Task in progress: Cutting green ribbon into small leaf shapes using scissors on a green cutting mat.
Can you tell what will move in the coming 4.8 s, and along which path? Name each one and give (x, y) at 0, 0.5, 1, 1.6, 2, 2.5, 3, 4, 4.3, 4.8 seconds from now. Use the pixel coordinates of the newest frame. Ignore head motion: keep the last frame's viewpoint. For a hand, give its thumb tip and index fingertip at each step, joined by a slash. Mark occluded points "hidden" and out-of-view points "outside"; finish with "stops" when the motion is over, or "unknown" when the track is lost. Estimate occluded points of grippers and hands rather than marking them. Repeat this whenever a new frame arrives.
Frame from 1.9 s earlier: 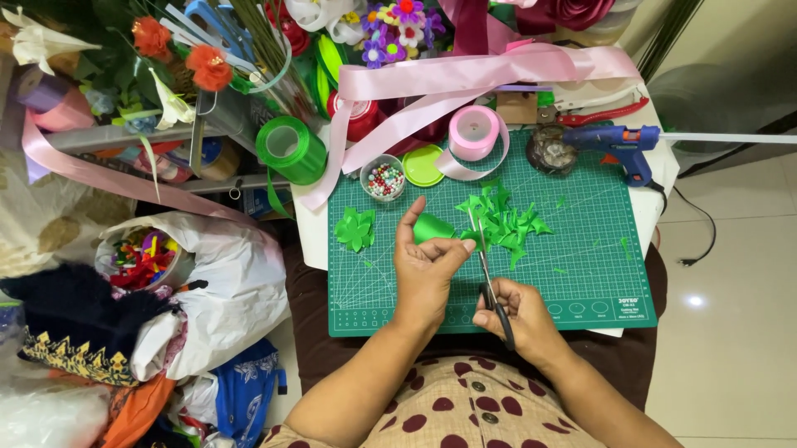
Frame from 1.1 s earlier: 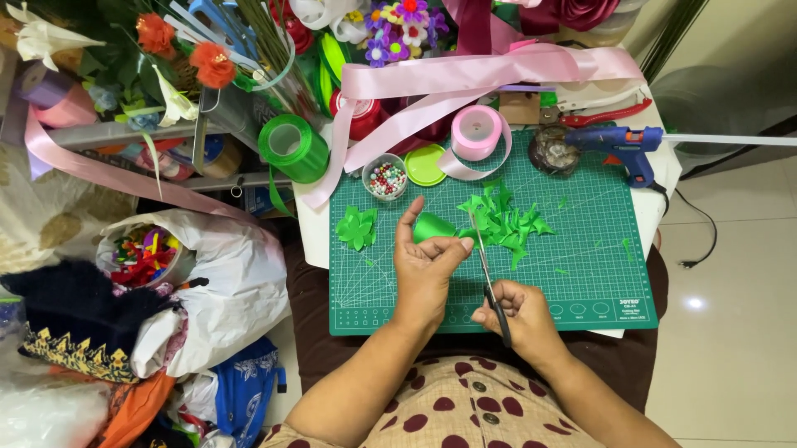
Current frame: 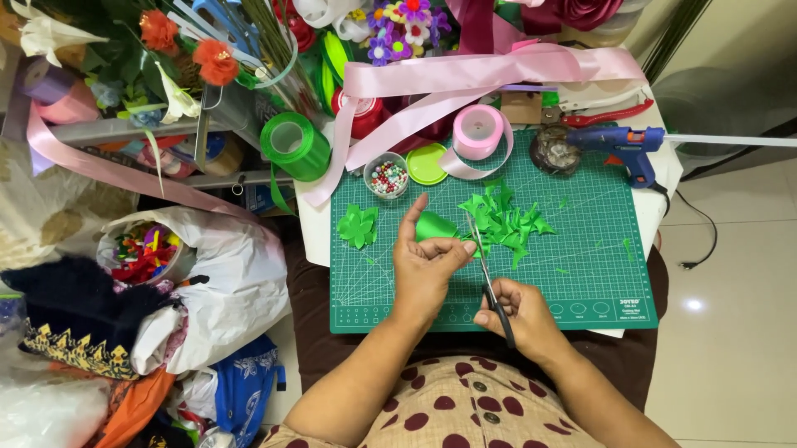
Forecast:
black-handled scissors: (487, 277) (488, 277) (488, 275) (486, 275) (487, 277) (490, 276) (511, 266) (516, 288) stops
small green ribbon leaf cutout: (472, 243) (473, 244) (470, 244) (471, 246) (471, 256) (471, 256) (478, 253) (475, 281) stops
left hand: (472, 246)/(422, 200) (474, 245)/(425, 192) (470, 243)/(430, 191) (470, 246)/(421, 198) (471, 253)/(427, 195) (472, 251)/(437, 189) (481, 249)/(447, 187) (478, 282)/(465, 183) (482, 283)/(469, 182) (483, 283)/(481, 181)
right hand: (471, 315)/(481, 308) (477, 314)/(489, 313) (478, 313)/(492, 315) (473, 315)/(486, 313) (477, 315)/(491, 315) (481, 315)/(497, 317) (489, 302)/(500, 307) (525, 327)/(544, 304) (522, 325)/(543, 304) (527, 323)/(550, 307)

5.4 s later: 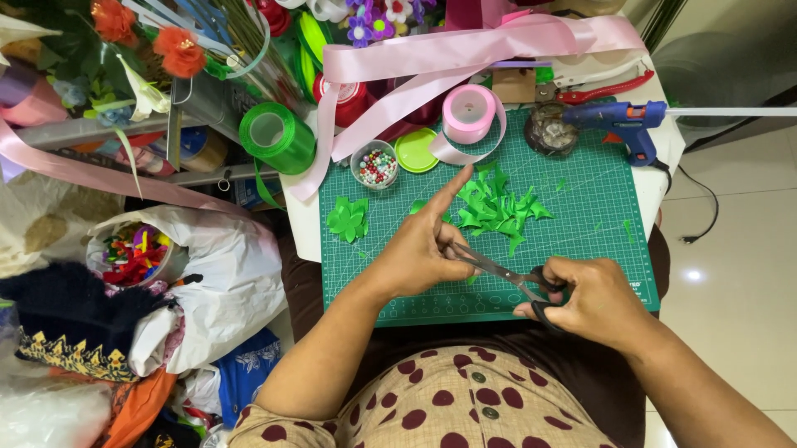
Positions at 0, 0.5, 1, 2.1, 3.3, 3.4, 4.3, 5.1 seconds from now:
black-handled scissors: (514, 277) (514, 279) (545, 248) (547, 228) (537, 243) (536, 238) (540, 233) (536, 230)
small green ribbon leaf cutout: (472, 276) (472, 276) (477, 261) (486, 251) (478, 265) (481, 266) (344, 222) (345, 219)
left hand: (475, 278)/(469, 170) (473, 278)/(469, 170) (478, 265)/(459, 175) (486, 276)/(471, 215) (472, 261)/(454, 225) (473, 263)/(459, 227) (334, 225)/(314, 200) (432, 236)/(423, 210)
right hand: (523, 311)/(548, 296) (521, 312)/(549, 299) (522, 288)/(526, 276) (493, 257)/(509, 256) (486, 271)/(507, 260) (488, 264)/(506, 258) (495, 262)/(510, 259) (495, 259)/(510, 256)

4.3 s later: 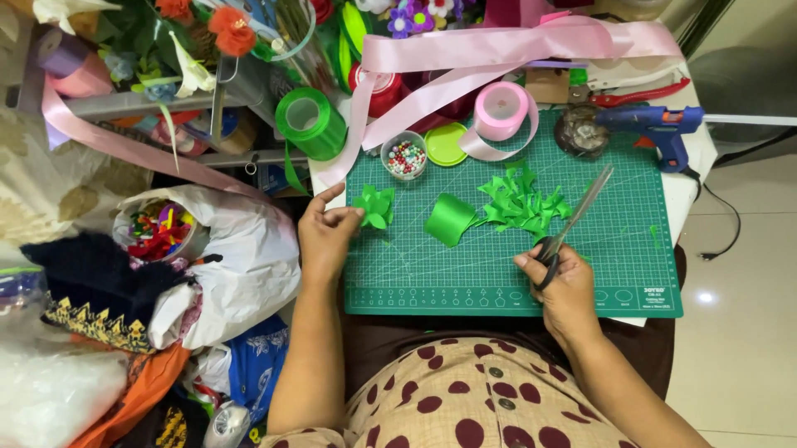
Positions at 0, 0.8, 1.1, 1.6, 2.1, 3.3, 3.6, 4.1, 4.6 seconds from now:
black-handled scissors: (564, 233) (561, 229) (563, 230) (562, 228) (553, 221) (526, 248) (537, 233) (551, 227) (545, 227)
green satin ribbon piece: (451, 219) (451, 219) (458, 220) (457, 225) (498, 240) (492, 260) (495, 261) (501, 250) (499, 256)
left hand: (360, 213)/(342, 187) (456, 229)/(449, 202) (452, 226)/(428, 185) (433, 212)/(428, 209) (478, 241)/(475, 239) (480, 249)/(488, 257) (480, 254)/(486, 261) (487, 257)/(483, 247) (486, 259)/(480, 247)
right hand: (517, 259)/(532, 256) (517, 256)/(532, 254) (517, 258)/(532, 256) (517, 260)/(532, 257) (500, 253)/(518, 245) (489, 261)/(509, 254) (486, 259)/(507, 252) (497, 251)/(517, 245) (494, 257)/(512, 248)

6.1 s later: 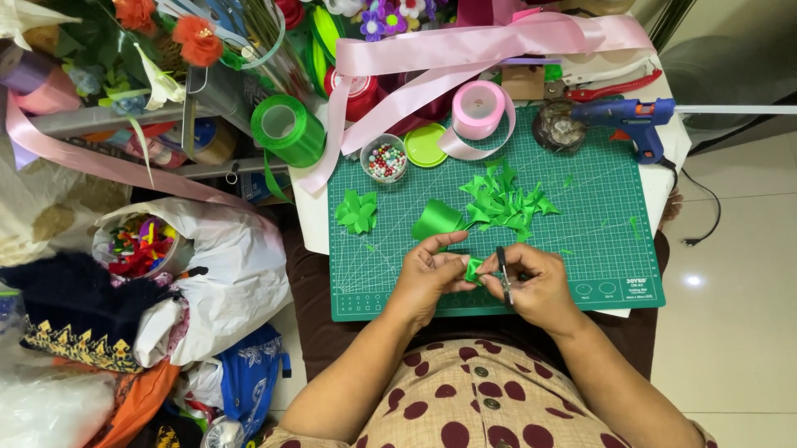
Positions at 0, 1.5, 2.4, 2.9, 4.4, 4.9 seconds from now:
black-handled scissors: (503, 268) (538, 226) (492, 273) (492, 271) (543, 230) (533, 259)
green satin ribbon piece: (473, 269) (478, 263) (467, 252) (469, 253) (490, 256) (483, 255)
left hand: (467, 262)/(464, 236) (484, 268)/(442, 211) (467, 247)/(426, 181) (469, 249)/(429, 181) (490, 254)/(448, 188) (480, 264)/(438, 195)
right hand: (477, 274)/(490, 272) (481, 252)/(500, 244) (483, 317)/(487, 307) (488, 314)/(494, 306) (484, 262)/(505, 253) (486, 262)/(506, 259)

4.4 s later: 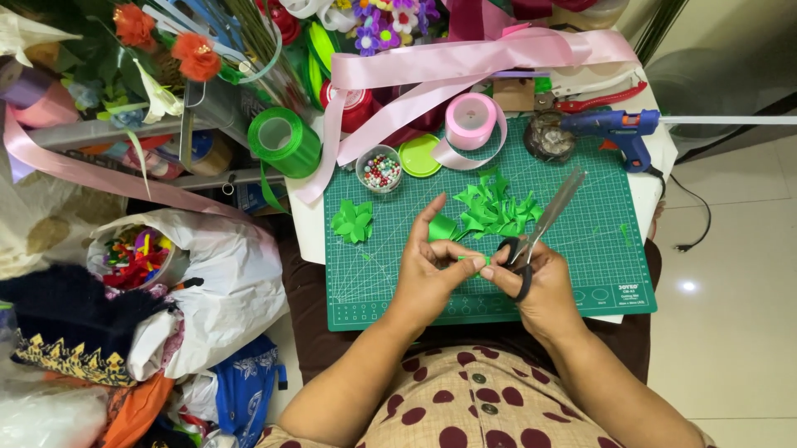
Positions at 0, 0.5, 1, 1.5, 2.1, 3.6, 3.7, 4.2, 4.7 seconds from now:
black-handled scissors: (536, 236) (526, 265) (524, 281) (553, 248) (532, 244) (551, 244) (549, 239) (526, 237) (542, 230)
green satin ribbon piece: (484, 263) (477, 262) (485, 259) (483, 251) (480, 282) (481, 247) (478, 253) (476, 269) (477, 248)
left hand: (484, 261)/(442, 196) (474, 271)/(432, 203) (469, 267)/(436, 221) (478, 262)/(429, 220) (479, 290)/(442, 212) (480, 257)/(432, 213) (479, 264)/(429, 209) (471, 278)/(456, 208) (475, 261)/(436, 219)
right hand: (479, 269)/(498, 259) (481, 268)/(499, 266) (487, 265)/(504, 274) (485, 253)/(507, 259) (483, 279)/(503, 266) (491, 247)/(514, 251) (485, 254)/(508, 250) (479, 269)/(498, 256) (484, 255)/(503, 251)

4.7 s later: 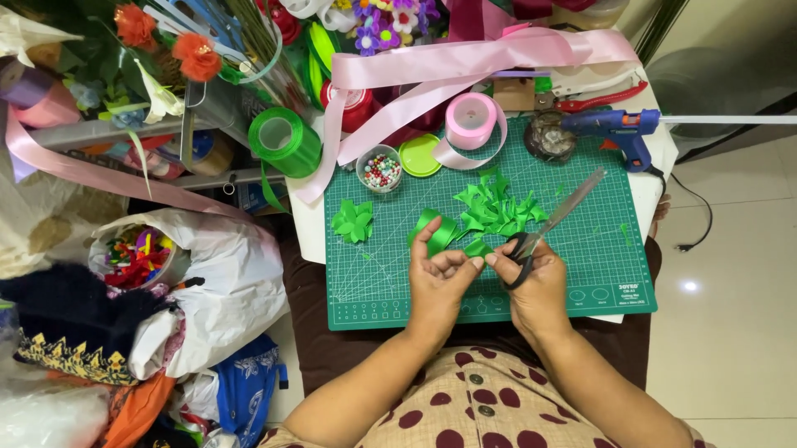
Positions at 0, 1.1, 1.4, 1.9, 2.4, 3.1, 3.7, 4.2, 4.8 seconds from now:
black-handled scissors: (543, 231) (536, 226) (540, 227) (483, 264) (481, 265) stops
green satin ribbon piece: (478, 249) (477, 258) (476, 250) (442, 230) (457, 224) (457, 227) (456, 228) stops
left hand: (477, 262)/(438, 220) (475, 268)/(435, 208) (477, 261)/(437, 212) (446, 227)/(397, 190) (460, 233)/(407, 190) (464, 237)/(408, 199) (461, 237)/(407, 200) (460, 243)/(411, 195) (456, 240)/(407, 192)
right hand: (486, 256)/(505, 252) (486, 261)/(504, 255) (486, 257)/(504, 252) (473, 304)/(469, 291) (467, 303)/(469, 293) (463, 298)/(468, 290) (463, 300)/(469, 291) (465, 308)/(469, 295) (463, 301)/(472, 297)

